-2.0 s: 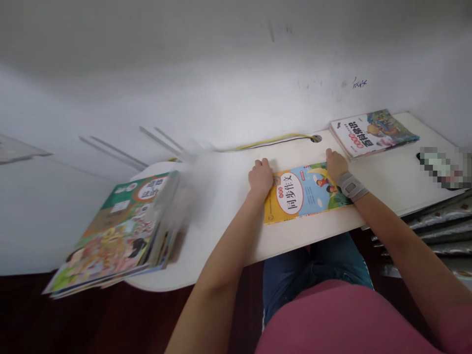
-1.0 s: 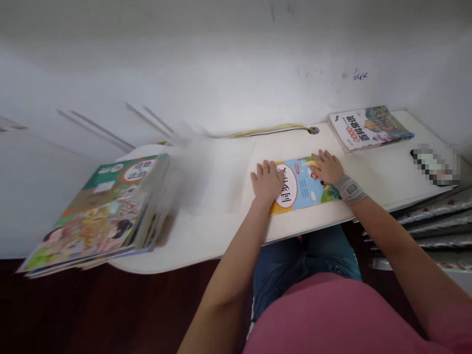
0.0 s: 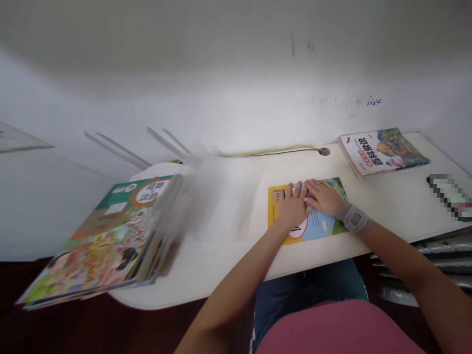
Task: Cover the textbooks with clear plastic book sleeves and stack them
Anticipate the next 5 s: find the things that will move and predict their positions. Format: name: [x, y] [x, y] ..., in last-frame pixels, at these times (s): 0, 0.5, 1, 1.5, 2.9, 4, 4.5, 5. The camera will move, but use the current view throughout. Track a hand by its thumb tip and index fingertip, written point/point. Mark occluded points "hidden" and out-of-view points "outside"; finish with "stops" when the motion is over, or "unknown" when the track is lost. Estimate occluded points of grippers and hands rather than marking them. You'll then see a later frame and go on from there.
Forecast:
yellow and blue composition book: [310, 210] [311, 213] [308, 211] [309, 209] [310, 214] [366, 151] [378, 150] [385, 148]
left hand: [310, 203]/[305, 186] [287, 198]/[271, 188] [274, 186]/[264, 174] [275, 188]/[271, 186] [281, 186]/[272, 188] [323, 153]/[323, 155] [351, 142]/[351, 143] [356, 137]/[352, 131]
right hand: [302, 200]/[301, 185] [325, 194]/[323, 181] [324, 189]/[323, 180] [335, 178]/[331, 180] [338, 180]/[337, 183] [382, 204]/[380, 196] [374, 205]/[367, 204] [375, 205]/[367, 204]

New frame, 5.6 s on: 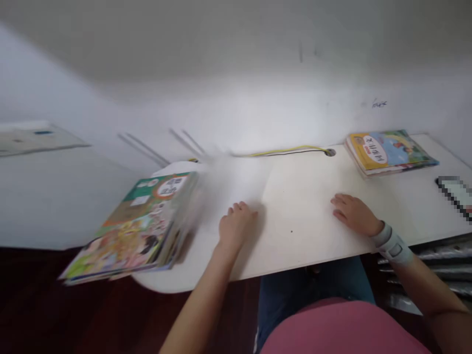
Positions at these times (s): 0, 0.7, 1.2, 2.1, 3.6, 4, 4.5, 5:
clear plastic book sleeve: [233, 195] [276, 188] [303, 215] [302, 212] [297, 214] [308, 220] [309, 218] [297, 219]
green illustrated textbook: [134, 222] [134, 222] [134, 222] [134, 222] outside [295, 207] [308, 214] [293, 217]
left hand: [253, 212]/[245, 208] [287, 202]/[290, 195] [254, 236]/[254, 225] [216, 228]/[215, 218] outside [269, 218]/[275, 208] [279, 224]/[275, 219] [259, 231]/[256, 214]
right hand: [336, 212]/[331, 204] [295, 229]/[308, 197] [319, 250]/[309, 242] [324, 235]/[321, 213] [316, 239]/[313, 224] [338, 220]/[330, 207] [346, 217]/[340, 206] [317, 251]/[313, 224]

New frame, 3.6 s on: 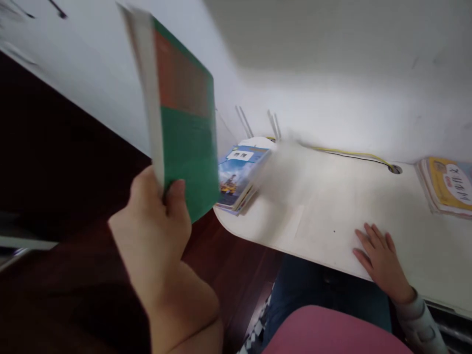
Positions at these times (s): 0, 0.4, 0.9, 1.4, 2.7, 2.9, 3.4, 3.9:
clear plastic book sleeve: [343, 216] [353, 227] [354, 226] [343, 221] [337, 214] [341, 214] [344, 214] [340, 213]
green illustrated textbook: [181, 123] [351, 209] [353, 221] [339, 218] [329, 207] [332, 208] [328, 207] [324, 202]
left hand: [183, 185]/[162, 168] [329, 208]/[331, 203] [324, 218]/[320, 213] [306, 216]/[307, 201] [308, 221]/[301, 199] [349, 240]/[339, 203] [355, 238]/[357, 223] [353, 229]/[349, 203]
right hand: [356, 250]/[356, 234] [388, 242]/[381, 225] [396, 244]/[390, 229] [355, 261]/[357, 234] [334, 251]/[337, 225] [359, 237]/[360, 218] [380, 238]/[386, 222] [381, 238]/[386, 222]

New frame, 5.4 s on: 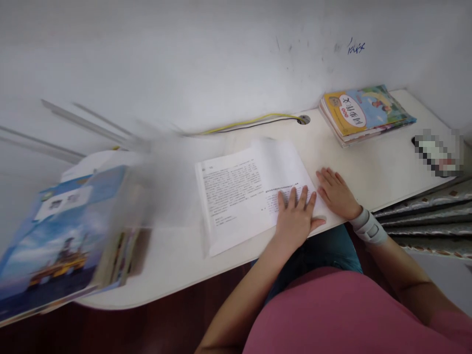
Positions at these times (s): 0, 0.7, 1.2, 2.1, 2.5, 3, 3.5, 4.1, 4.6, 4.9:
green illustrated textbook: [262, 193] [261, 193] [262, 192] [264, 189] [267, 189] [269, 188] [268, 190] [271, 185] [265, 194] [263, 194]
left hand: [324, 220]/[316, 195] [307, 195]/[300, 170] [315, 190]/[309, 161] [292, 198]/[283, 170] unknown
right hand: [319, 189]/[316, 173] [313, 195]/[313, 177] [313, 196]/[312, 179] [325, 200]/[323, 174] [325, 200]/[323, 174] [326, 198]/[324, 173] [327, 193]/[321, 168] [329, 191]/[323, 168] [292, 208]/[297, 184] [276, 209]/[279, 183]

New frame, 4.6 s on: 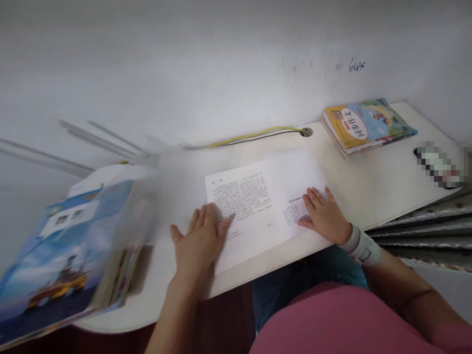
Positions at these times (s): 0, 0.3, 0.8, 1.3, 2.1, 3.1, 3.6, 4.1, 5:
clear plastic book sleeve: [271, 206] [269, 205] [268, 206] [270, 205] [271, 205] [284, 195] [277, 194] [282, 198] [276, 206]
green illustrated textbook: [269, 206] [267, 206] [269, 205] [275, 202] [275, 201] [313, 187] [312, 185] [317, 190] [305, 196]
left hand: [229, 218]/[214, 204] [224, 224]/[210, 210] [219, 227]/[207, 211] [220, 226]/[211, 211] [199, 206]/[207, 211] [264, 216]/[258, 200] [298, 222]/[285, 200] [299, 222]/[291, 198] [260, 224]/[243, 207]
right hand: [296, 221]/[301, 197] [280, 222]/[283, 196] [284, 220]/[287, 194] [290, 218]/[293, 192] [266, 222]/[261, 195] [343, 184]/[340, 173] [342, 186]/[336, 177] [301, 209]/[290, 188] [268, 222]/[261, 210]

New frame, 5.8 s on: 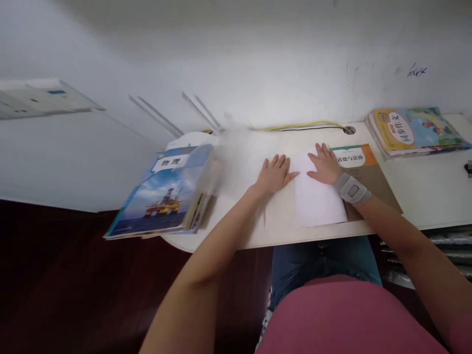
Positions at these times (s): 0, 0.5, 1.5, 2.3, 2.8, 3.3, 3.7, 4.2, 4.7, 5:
left hand: [297, 173]/[289, 160] [293, 170]/[284, 156] [291, 168]/[284, 154] [286, 164]/[288, 161] [290, 169]/[288, 163] [290, 168]/[290, 166] [285, 164]/[288, 161] [293, 169]/[288, 159] stops
right hand: [308, 173]/[309, 156] [306, 175]/[298, 167] [303, 178]/[299, 171] [303, 176]/[298, 170] [314, 167]/[308, 156] [309, 198]/[303, 181] [304, 203]/[301, 180] [301, 215]/[298, 190] [305, 202]/[293, 185] [310, 193]/[299, 177]

